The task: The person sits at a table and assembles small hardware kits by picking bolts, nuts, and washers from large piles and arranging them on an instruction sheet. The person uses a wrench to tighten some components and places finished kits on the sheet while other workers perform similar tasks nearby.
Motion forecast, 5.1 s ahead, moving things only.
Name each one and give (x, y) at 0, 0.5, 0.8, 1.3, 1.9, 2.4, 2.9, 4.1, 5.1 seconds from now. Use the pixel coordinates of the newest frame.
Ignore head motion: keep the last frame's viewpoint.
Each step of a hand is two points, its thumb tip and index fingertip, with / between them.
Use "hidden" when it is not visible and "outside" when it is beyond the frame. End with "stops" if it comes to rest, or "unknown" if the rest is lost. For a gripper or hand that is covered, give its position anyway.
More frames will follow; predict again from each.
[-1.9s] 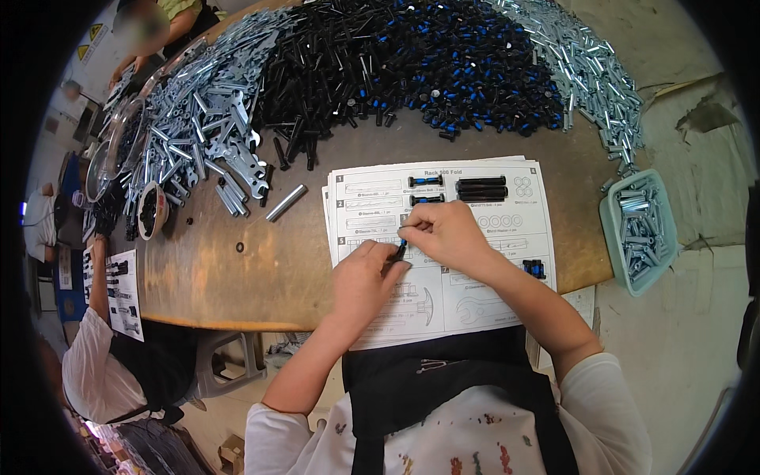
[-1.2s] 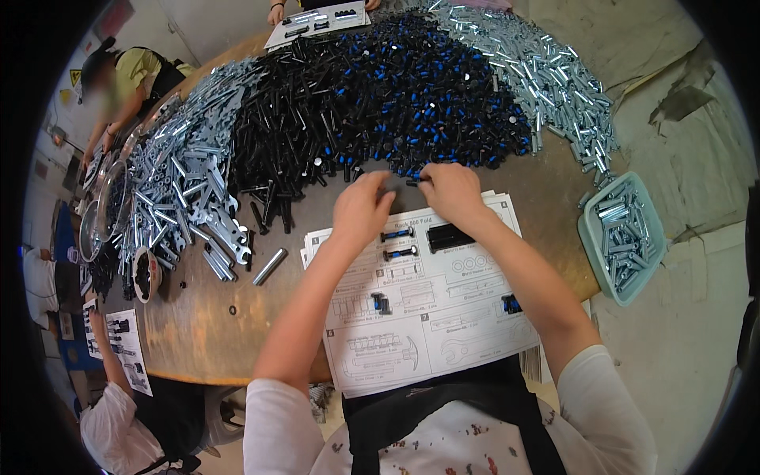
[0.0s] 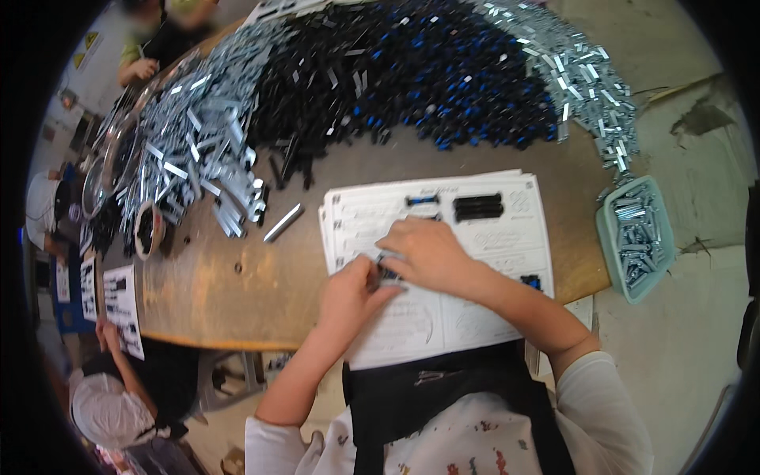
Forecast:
short black bolt with blue thread: hidden hidden (362, 257) (374, 269) (373, 268) (373, 268) hidden (377, 271) (374, 271)
short black bolt with blue thread: hidden (436, 145) (429, 179) (368, 264) (365, 266) (365, 266) hidden (371, 270) (367, 270)
short black bolt with blue thread: hidden hidden hidden hidden hidden (412, 193) (354, 257) (357, 276) (354, 270)
left hand: (396, 287)/(372, 281) (417, 134)/(408, 130) (364, 249)/(356, 252) (359, 274)/(353, 266) (431, 138)/(430, 130) (349, 265)/(349, 266) (357, 276)/(352, 246) (373, 284)/(370, 259) (296, 276)/(296, 273)
right hand: (389, 261)/(387, 249) (441, 146)/(452, 149) (438, 178)/(438, 177) (371, 254)/(379, 248) (458, 146)/(471, 138) (411, 184)/(415, 180) (362, 261)/(371, 245) (395, 279)/(389, 258) (629, 220)/(628, 215)

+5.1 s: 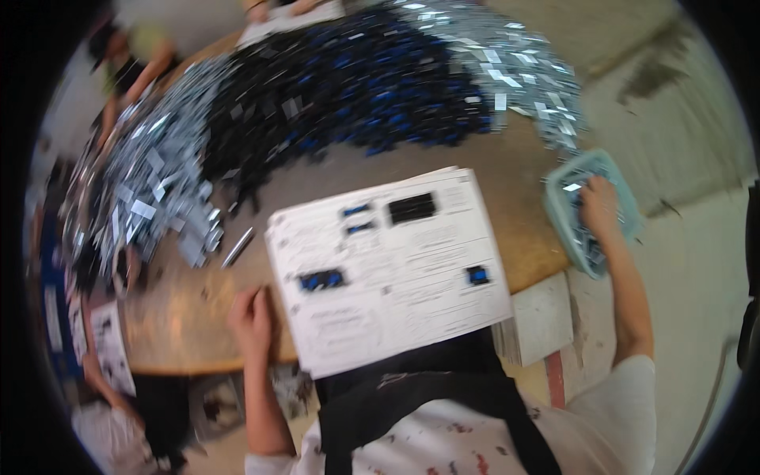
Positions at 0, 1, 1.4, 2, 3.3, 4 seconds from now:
bunch of short silver pins: hidden hidden hidden (541, 132) (388, 269) (379, 267)
left hand: (259, 294)/(259, 291) (272, 290)/(272, 284) (256, 297)/(258, 292) (251, 298)/(252, 293) (378, 290)/(372, 272) (308, 279)/(300, 276)
right hand: (585, 198)/(584, 194) (323, 257)/(326, 253) (464, 150)/(463, 143) (537, 135)/(546, 131) (401, 269)/(396, 255) (493, 134)/(495, 125)

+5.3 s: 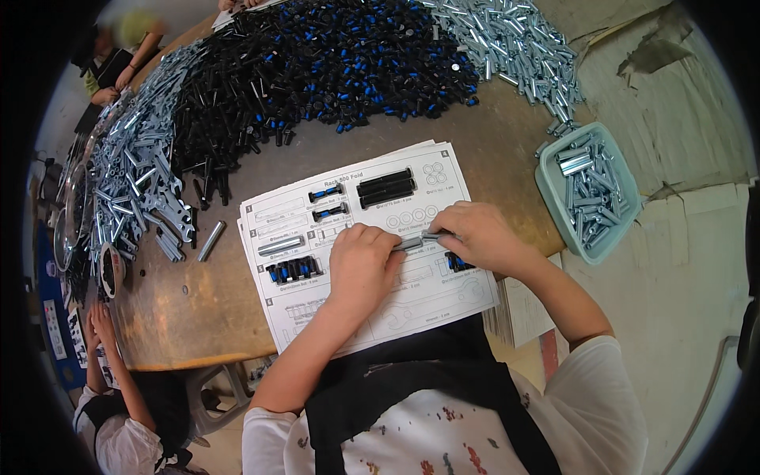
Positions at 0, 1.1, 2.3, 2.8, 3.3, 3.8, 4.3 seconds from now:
left hand: (400, 255)/(397, 243) (239, 285)/(239, 283) (391, 292)/(386, 280) (407, 257)/(406, 241) (258, 229)/(253, 219) (190, 207)/(185, 203) (188, 206)/(182, 209)
right hand: (443, 241)/(436, 228) (539, 122)/(545, 115) (426, 284)/(418, 271) (446, 242)/(442, 233) (402, 218)/(395, 205) (224, 202)/(223, 201) (198, 212)/(195, 203)

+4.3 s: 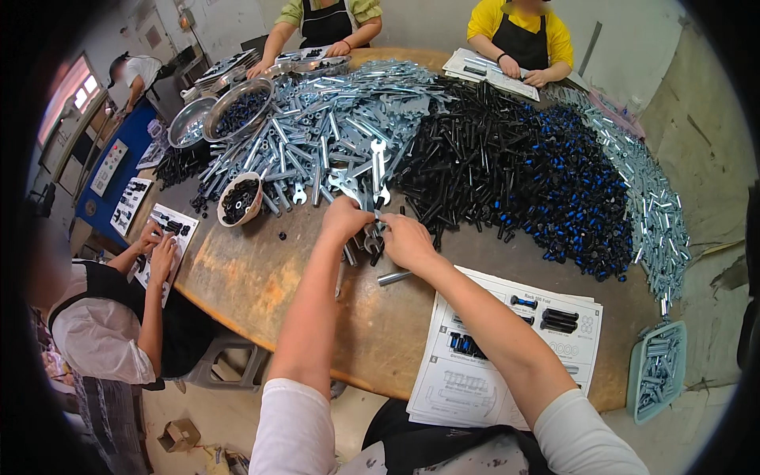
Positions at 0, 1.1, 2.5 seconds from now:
silver double-ended wrench: (369, 220) (539, 335) (548, 413)
left hand: (372, 218)/(359, 213) (503, 305)/(537, 324) (506, 419)/(509, 397)
right hand: (386, 232)/(383, 221) (551, 304)/(553, 276) (562, 423)/(572, 406)

